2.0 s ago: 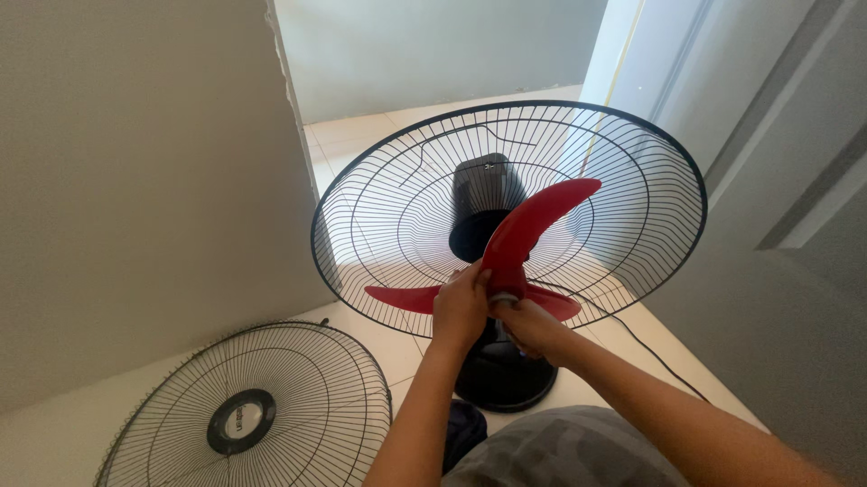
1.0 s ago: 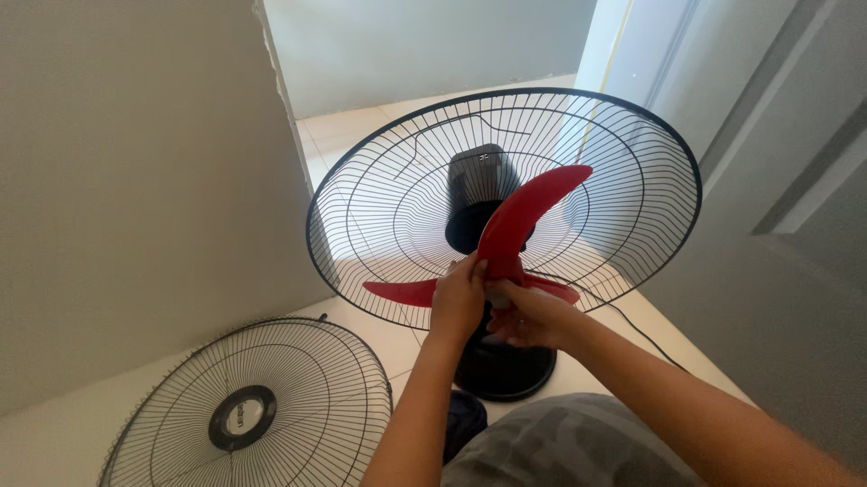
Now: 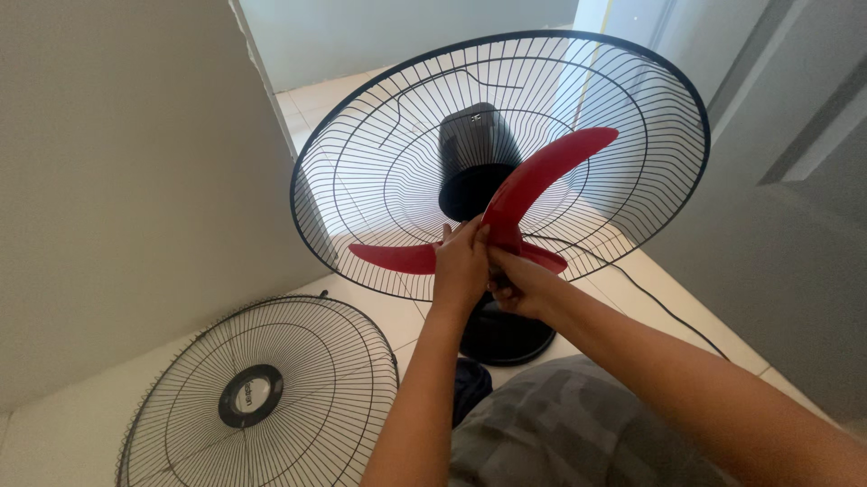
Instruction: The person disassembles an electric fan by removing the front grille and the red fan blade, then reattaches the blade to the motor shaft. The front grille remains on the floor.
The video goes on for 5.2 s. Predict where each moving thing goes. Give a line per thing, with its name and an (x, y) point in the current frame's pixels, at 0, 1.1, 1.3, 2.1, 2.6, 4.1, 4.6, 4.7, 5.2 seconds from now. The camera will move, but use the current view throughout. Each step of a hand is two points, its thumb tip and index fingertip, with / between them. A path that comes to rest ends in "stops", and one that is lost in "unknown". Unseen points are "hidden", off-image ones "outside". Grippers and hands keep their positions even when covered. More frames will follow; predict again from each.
gray blade locking cap: (499, 275) (495, 262) (494, 257) (495, 259) (498, 261) (495, 264) stops
left hand: (484, 225)/(487, 213) (460, 235)/(473, 248) (457, 237)/(469, 254) (468, 263)/(470, 281) (462, 239)/(459, 262) (469, 234)/(468, 222) (456, 248)/(460, 231) (455, 252)/(458, 233) (451, 273)/(458, 238)
right hand: (483, 244)/(489, 269) (500, 249)/(489, 271) (506, 242)/(480, 270) (499, 255)/(484, 272) (504, 288)/(493, 303) (511, 250)/(491, 270) (496, 291)/(491, 302) (500, 299)/(492, 308) (497, 252)/(482, 273)

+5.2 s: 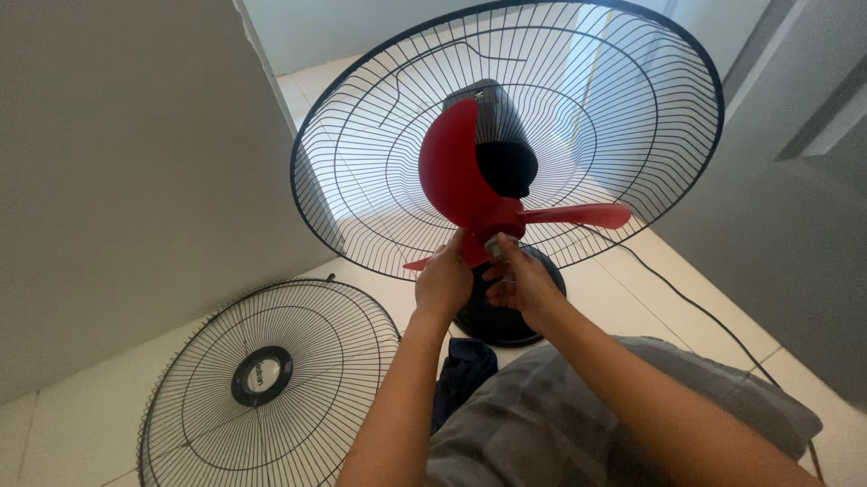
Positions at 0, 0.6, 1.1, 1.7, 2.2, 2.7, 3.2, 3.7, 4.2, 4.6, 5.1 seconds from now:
left hand: (458, 259)/(465, 223) (463, 259)/(464, 224) (464, 258)/(466, 225) (466, 258)/(467, 226) (467, 260)/(467, 226) (468, 260)/(468, 224) (480, 241)/(473, 230) stops
right hand: (504, 237)/(490, 258) (525, 243)/(493, 261) (522, 233)/(497, 257) (525, 267)/(506, 286) (514, 234)/(491, 260) (537, 250)/(506, 276) (525, 255)/(503, 274) (519, 233)/(493, 261) (524, 272)/(510, 284) (508, 231)/(492, 252) (535, 255)/(510, 275)

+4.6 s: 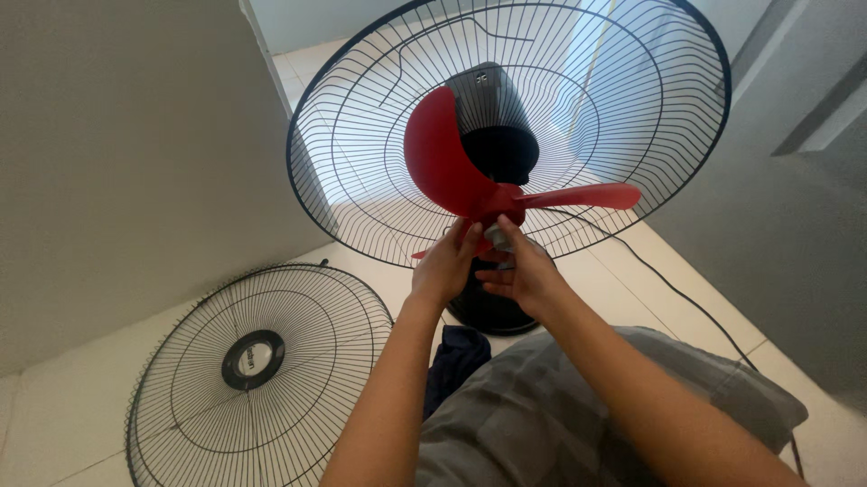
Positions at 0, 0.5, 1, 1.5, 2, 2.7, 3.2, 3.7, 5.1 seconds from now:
left hand: (477, 227)/(468, 214) (477, 227)/(467, 215) (478, 228)/(469, 215) (480, 226)/(470, 214) (480, 227)/(467, 215) (482, 231)/(468, 218) (470, 251)/(463, 246) (472, 252)/(463, 245) (462, 253)/(462, 249)
right hand: (506, 217)/(489, 238) (532, 242)/(505, 262) (507, 221)/(492, 241) (519, 259)/(501, 267) (503, 218)/(496, 233) (522, 227)/(501, 230) (518, 216)/(496, 237) (506, 211)/(504, 224) (517, 213)/(503, 227)

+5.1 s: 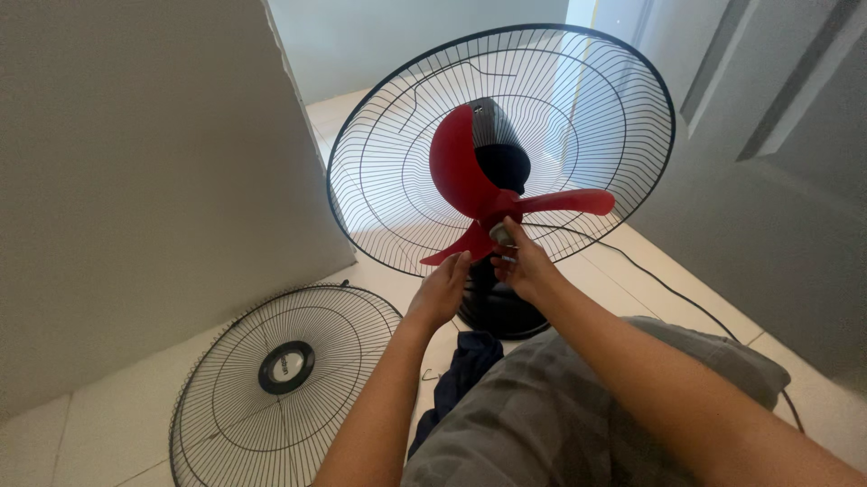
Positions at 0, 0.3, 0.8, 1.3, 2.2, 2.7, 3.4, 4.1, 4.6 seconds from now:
gray blade locking cap: (501, 234) (501, 234) (500, 236) (503, 235) (504, 235) (497, 234) (503, 233) (508, 235) (534, 281)
left hand: (466, 254)/(465, 255) (452, 248)/(454, 253) (448, 247)/(452, 264) (443, 244)/(453, 265) (441, 245)/(446, 261) (438, 244)/(443, 262) (451, 248)/(450, 266) (448, 249)/(448, 278) (453, 258)/(452, 270)
right hand: (510, 221)/(500, 236) (518, 244)/(499, 255) (509, 221)/(494, 237) (520, 222)/(500, 240) (523, 219)/(498, 239) (502, 221)/(490, 238) (526, 230)/(499, 240) (520, 221)/(494, 235) (547, 272)/(524, 281)

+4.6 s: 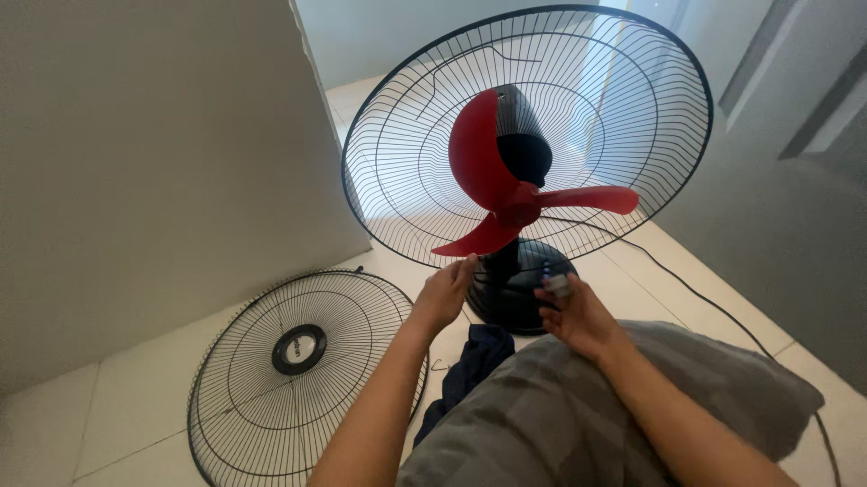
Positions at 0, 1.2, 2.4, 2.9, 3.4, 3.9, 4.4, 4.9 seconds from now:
red three-blade fan propeller: (518, 207) (502, 210) (505, 212) (506, 213) (505, 211) (505, 212) (505, 220) (500, 250)
gray blade locking cap: (557, 284) (576, 301) stops
left hand: (473, 256)/(471, 268) (505, 236)/(477, 202) (507, 235)/(488, 208) (510, 235)/(497, 206) (508, 233)/(491, 199) (506, 234)/(491, 202) (508, 236)/(492, 209) (497, 265)/(483, 242)
right hand: (571, 275)/(546, 284) (597, 298)/(563, 290) stops

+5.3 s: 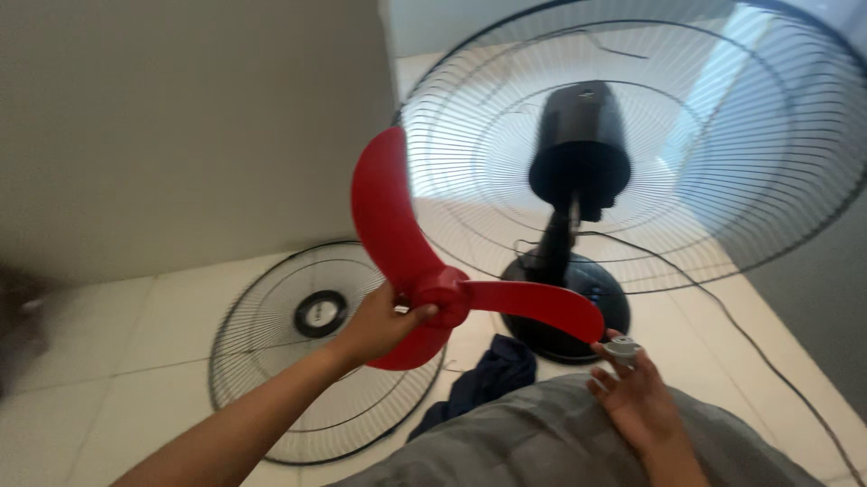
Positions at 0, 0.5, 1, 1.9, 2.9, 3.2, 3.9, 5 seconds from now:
red three-blade fan propeller: (440, 296) (286, 313) (240, 364) (282, 355) (446, 300) (428, 339) (378, 370) (397, 390)
gray blade locking cap: (622, 350) (506, 333) (407, 343) (396, 348) hidden hidden hidden hidden
left hand: (434, 310)/(422, 283) (279, 322)/(280, 321) (227, 369)/(243, 369) (269, 362)/(286, 362) (419, 303)/(433, 307) (406, 340)/(421, 342) (358, 368)/(370, 380) (382, 397)/(393, 382)
right hand: (644, 353)/(613, 336) (499, 340)/(505, 323) (397, 362)/(412, 337) (413, 380)/(426, 349) (558, 362)/(539, 356) (559, 376)/(543, 370) (450, 374)/(436, 362) (457, 390)/(448, 386)

